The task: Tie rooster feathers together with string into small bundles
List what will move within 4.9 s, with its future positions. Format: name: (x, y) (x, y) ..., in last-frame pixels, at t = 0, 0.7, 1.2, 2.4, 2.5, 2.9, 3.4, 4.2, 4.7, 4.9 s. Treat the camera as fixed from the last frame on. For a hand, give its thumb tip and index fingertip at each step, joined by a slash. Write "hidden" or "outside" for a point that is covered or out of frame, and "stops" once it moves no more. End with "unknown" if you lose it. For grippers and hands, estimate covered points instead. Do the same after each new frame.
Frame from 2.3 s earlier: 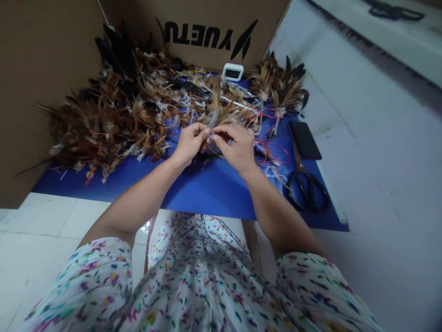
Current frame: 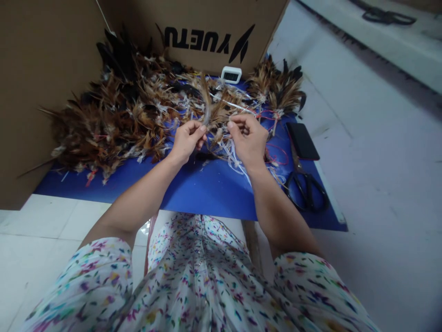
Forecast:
small brown feather bundle: (209, 111) (200, 108) (201, 108) (213, 115) (213, 115) (204, 110) stops
slim dark feather: hidden (205, 157) (209, 150) (213, 136) (212, 136) stops
left hand: (211, 123)/(203, 134) (204, 118)/(198, 127) (203, 120)/(198, 129) (212, 131)/(206, 135) (212, 131)/(207, 136) (203, 126)/(201, 131) stops
right hand: (228, 123)/(225, 121) (217, 155)/(216, 154) (221, 150)/(219, 154) (219, 139)/(222, 136) (217, 140)/(220, 138) (218, 143)/(219, 138) (217, 144)/(215, 139) (218, 138)/(219, 140) stops

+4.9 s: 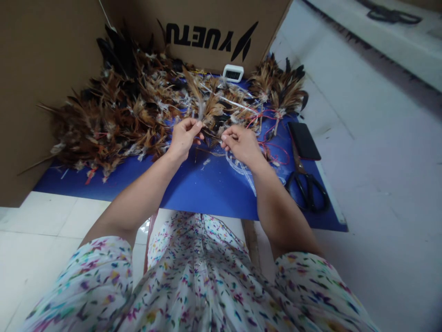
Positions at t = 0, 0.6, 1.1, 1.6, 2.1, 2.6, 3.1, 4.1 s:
small brown feather bundle: (203, 108) (202, 107) (202, 107) (201, 106) (197, 101) (188, 97) (188, 97) (206, 108)
left hand: (203, 123)/(199, 128) (200, 122)/(199, 127) (200, 122)/(199, 128) (201, 122)/(198, 127) (202, 115)/(197, 124) (194, 107)/(192, 118) (193, 107)/(191, 118) (207, 120)/(200, 129)
right hand: (222, 137)/(222, 139) (223, 138)/(223, 140) (222, 140)/(221, 142) (223, 141)/(222, 143) (234, 133)/(230, 133) (215, 145)/(212, 143) (215, 139)/(213, 143) (244, 108)/(236, 119)

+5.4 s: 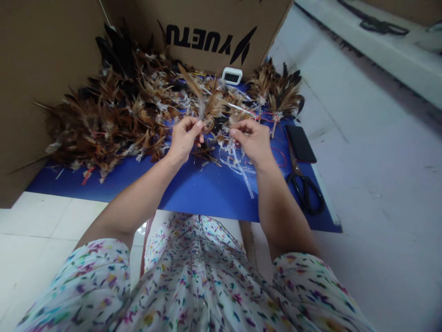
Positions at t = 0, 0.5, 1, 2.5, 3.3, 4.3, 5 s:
small brown feather bundle: (204, 106) (222, 116) (225, 122) (225, 121) (222, 120) (245, 117) (236, 117)
tangle of white strings: (235, 160) (235, 160) (235, 160) (235, 160) (235, 160) (241, 166) (246, 154)
left hand: (207, 118)/(200, 128) (220, 132)/(210, 139) (224, 136)/(213, 142) (223, 140)/(212, 143) (220, 138)/(210, 142) (240, 128)/(227, 136) (231, 129)/(221, 138)
right hand: (228, 129)/(231, 131) (225, 131)/(229, 128) (216, 132)/(223, 137) (216, 134)/(219, 137) (275, 158)/(276, 162) (275, 183)/(275, 184) (266, 154)/(260, 155)

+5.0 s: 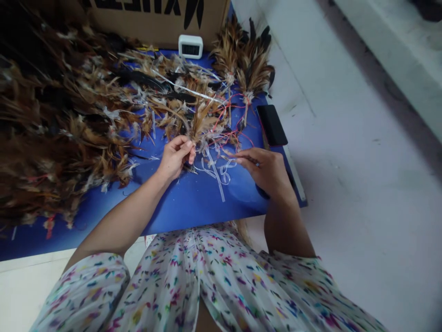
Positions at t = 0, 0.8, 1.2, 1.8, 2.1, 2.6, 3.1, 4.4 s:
thin red string: (235, 145) (232, 140) (241, 145) (244, 150) (244, 152) (243, 135) (240, 135) (224, 150)
right hand: (238, 158)/(232, 158) (240, 142)/(235, 140) (249, 147)/(245, 147) (257, 132)/(253, 129) (239, 134)/(233, 127) (240, 128)/(241, 133) (236, 138)/(237, 138) (228, 153)/(221, 152)

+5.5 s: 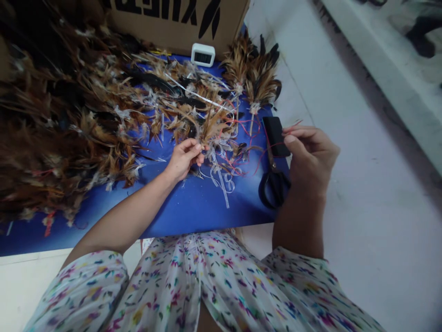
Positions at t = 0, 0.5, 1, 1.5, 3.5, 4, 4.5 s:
thin red string: (279, 140) (312, 151) (244, 166) (250, 161) (277, 151) (246, 136) hidden
tangle of white strings: (222, 170) (222, 170) (222, 170) (224, 163) stops
right hand: (285, 138)/(288, 136) (326, 138)/(336, 135) (243, 173)/(245, 170) (249, 163)/(250, 165) (288, 141)/(281, 143) (251, 137)/(248, 141) unknown

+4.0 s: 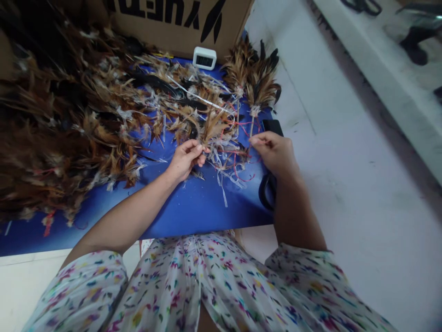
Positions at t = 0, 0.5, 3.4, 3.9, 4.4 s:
small brown feather bundle: (211, 127) (207, 125) (186, 116) stops
tangle of white strings: (224, 162) (224, 162) (239, 112) (229, 148) (229, 148)
left hand: (207, 145)/(197, 151) (202, 143)/(195, 149) (194, 135)/(188, 141) stops

